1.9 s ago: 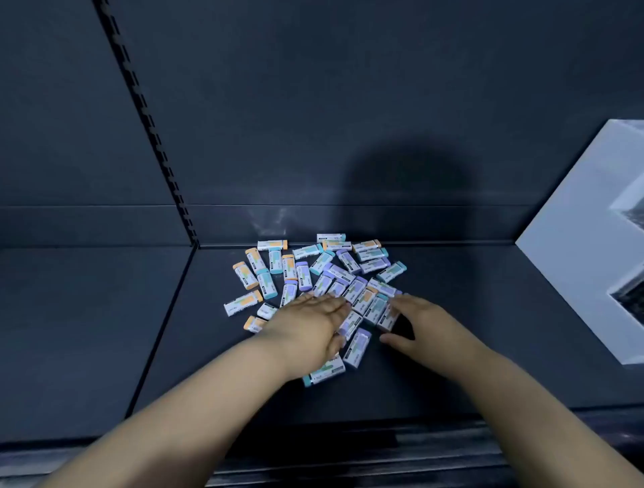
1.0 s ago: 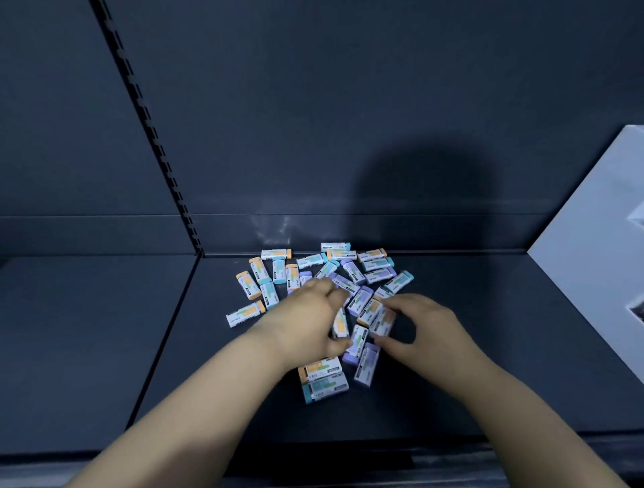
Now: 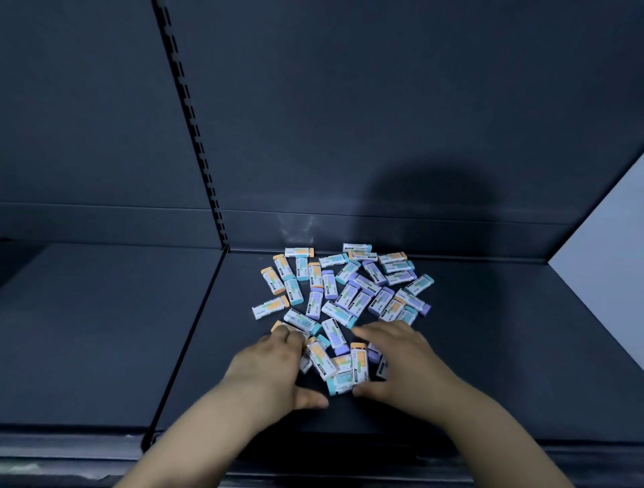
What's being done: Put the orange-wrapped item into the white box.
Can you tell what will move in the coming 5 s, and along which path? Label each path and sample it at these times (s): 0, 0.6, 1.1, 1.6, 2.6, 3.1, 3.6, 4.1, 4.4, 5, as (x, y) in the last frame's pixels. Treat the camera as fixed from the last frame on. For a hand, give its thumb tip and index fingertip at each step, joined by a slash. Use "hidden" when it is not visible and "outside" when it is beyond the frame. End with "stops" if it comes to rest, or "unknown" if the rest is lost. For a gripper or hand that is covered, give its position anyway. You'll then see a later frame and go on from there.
orange-wrapped eraser: (321, 359) (333, 370) (341, 358) (327, 366) (329, 374) (229, 380) outside outside outside outside
orange-wrapped eraser: (359, 363) (352, 368) (357, 355) (363, 367) (354, 369) (257, 377) (9, 370) outside outside outside
left hand: (332, 391)/(310, 325) (356, 393)/(337, 335) (355, 388)/(344, 328) (349, 394)/(334, 327) (340, 398)/(332, 329) (236, 409)/(234, 335) outside outside outside outside
right hand: (346, 384)/(346, 316) (338, 393)/(338, 336) (347, 381)/(354, 333) (355, 399)/(358, 332) (345, 401)/(342, 334) (241, 415)/(246, 332) outside/(10, 327) outside outside outside

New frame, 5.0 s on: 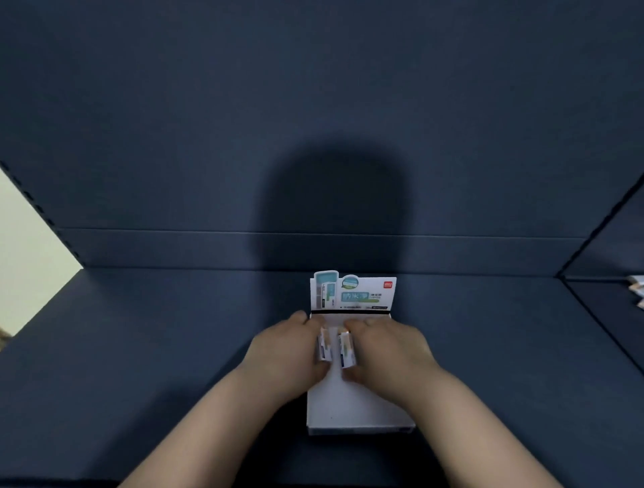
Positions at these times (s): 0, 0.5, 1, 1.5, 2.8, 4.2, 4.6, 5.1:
orange-wrapped eraser: (346, 348) (342, 345) (333, 340) (334, 342) (334, 342) hidden hidden hidden
left hand: (334, 348)/(331, 314) (321, 348)/(317, 336) (308, 336)/(310, 339) (316, 311)/(315, 317) outside outside outside outside
right hand: (341, 359)/(343, 328) (347, 342)/(347, 336) (330, 345)/(339, 339) (390, 306)/(390, 294) outside outside outside outside

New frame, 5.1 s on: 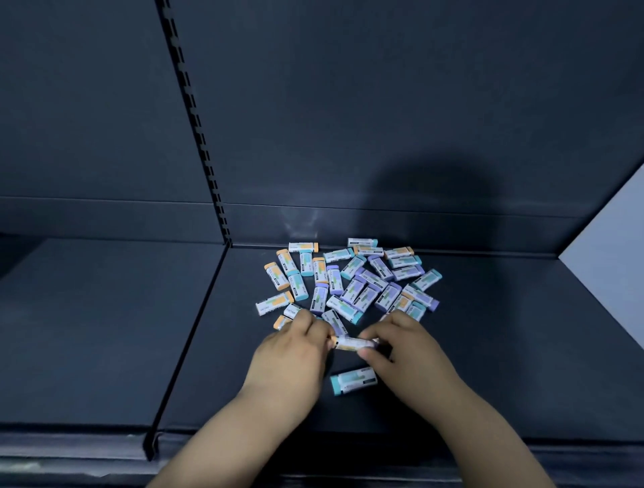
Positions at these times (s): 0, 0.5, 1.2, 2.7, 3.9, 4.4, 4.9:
orange-wrapped eraser: (352, 343) (363, 362) (337, 380) (257, 363) (203, 341) (116, 350) (71, 347)
orange-wrapped eraser: (284, 323) (284, 323) (284, 323) (292, 328) (220, 339) (140, 351) (68, 350)
left hand: (335, 335)/(335, 326) (355, 364)/(354, 352) (333, 376)/(327, 356) (267, 377)/(262, 325) (207, 357)/(213, 304) (115, 369)/(128, 301) (47, 410)/(51, 333)
right hand: (358, 345)/(354, 335) (354, 394)/(352, 345) (325, 418)/(326, 353) (287, 329)/(306, 323) (205, 356)/(215, 305) (119, 372)/(138, 310) (34, 381)/(62, 307)

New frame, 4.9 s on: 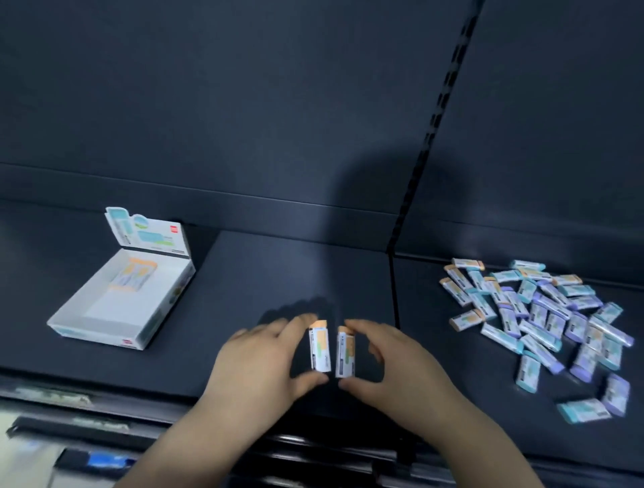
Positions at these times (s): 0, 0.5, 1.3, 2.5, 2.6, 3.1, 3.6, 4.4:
orange-wrapped eraser: (320, 346) (134, 273) (151, 280) (149, 275) (148, 275) (148, 275) (148, 275) hidden
orange-wrapped eraser: (345, 352) (169, 284) (159, 281) (162, 277) (163, 278) (163, 278) (163, 278) hidden
left hand: (323, 404)/(311, 332) (137, 283)/(133, 232) (146, 281)/(159, 253) (145, 278)/(160, 250) (135, 270)/(153, 239) (147, 269)/(169, 252) (317, 316)/(330, 273) (424, 357)/(427, 327)
right hand: (331, 379)/(336, 311) (150, 302)/(172, 246) (142, 285)/(161, 256) (140, 277)/(170, 262) (145, 263)/(176, 245) (170, 278)/(196, 255) (330, 330)/(347, 297) (455, 377)/(465, 352)

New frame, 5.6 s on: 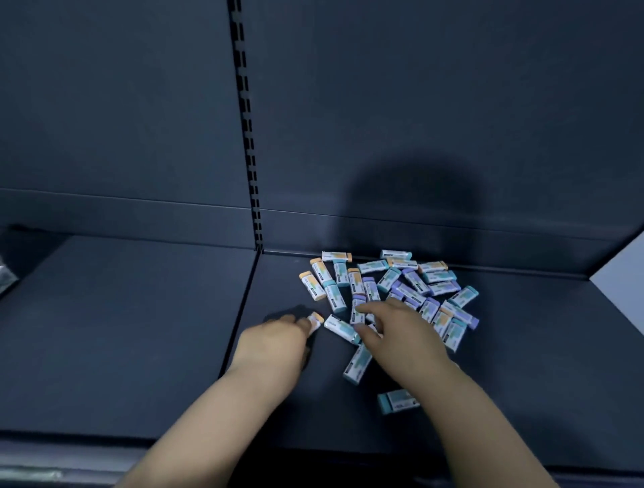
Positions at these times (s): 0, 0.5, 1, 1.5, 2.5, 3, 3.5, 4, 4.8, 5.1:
orange-wrapped eraser: (313, 323) (293, 335) (291, 337) (292, 335) (286, 313) (234, 336) (131, 365) (51, 358) outside outside
orange-wrapped eraser: (312, 286) (312, 289) (311, 297) (313, 307) (309, 314) (262, 339) (159, 369) (88, 352) outside outside
left hand: (307, 334)/(316, 307) (296, 342)/(292, 318) (295, 339)/(293, 323) (297, 341)/(299, 287) (286, 341)/(293, 289) (229, 371)/(247, 312) (111, 407)/(150, 339) (24, 402)/(78, 324) outside outside
right hand: (355, 317)/(351, 296) (317, 298)/(317, 290) (312, 291)/(325, 309) (317, 296)/(331, 304) (296, 338)/(302, 285) (243, 372)/(258, 314) (127, 410)/(156, 338) (52, 394)/(85, 326) outside outside

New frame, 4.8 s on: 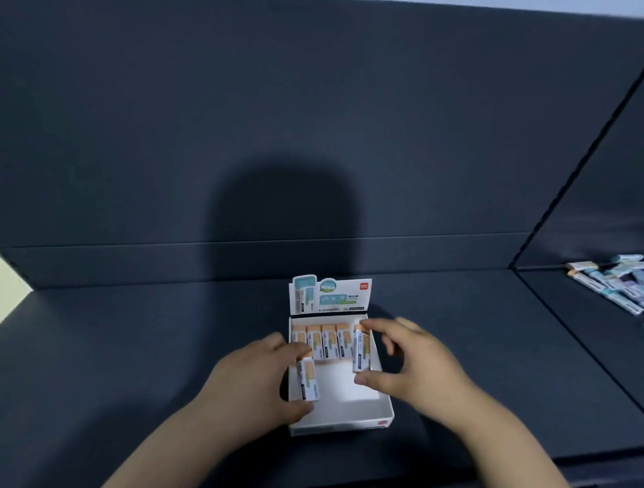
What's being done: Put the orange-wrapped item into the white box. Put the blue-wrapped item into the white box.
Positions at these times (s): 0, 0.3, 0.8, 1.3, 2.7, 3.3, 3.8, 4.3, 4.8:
orange-wrapped eraser: (308, 377) (293, 380) (297, 385) (296, 384) (292, 372) (301, 393) (301, 393) hidden hidden
orange-wrapped eraser: (361, 348) (362, 340) (360, 348) (356, 349) (351, 345) (396, 356) hidden hidden hidden
left hand: (323, 391)/(321, 324) (299, 384)/(303, 334) (297, 387)/(301, 349) (300, 386)/(294, 358) (310, 386)/(296, 371) (544, 410)/(510, 372) (582, 412)/(559, 382) outside outside
right hand: (351, 379)/(354, 317) (352, 358)/(348, 301) (351, 361)/(348, 324) (358, 355)/(354, 328) (355, 344)/(354, 310) (563, 403)/(543, 367) (638, 382)/(616, 346) outside outside

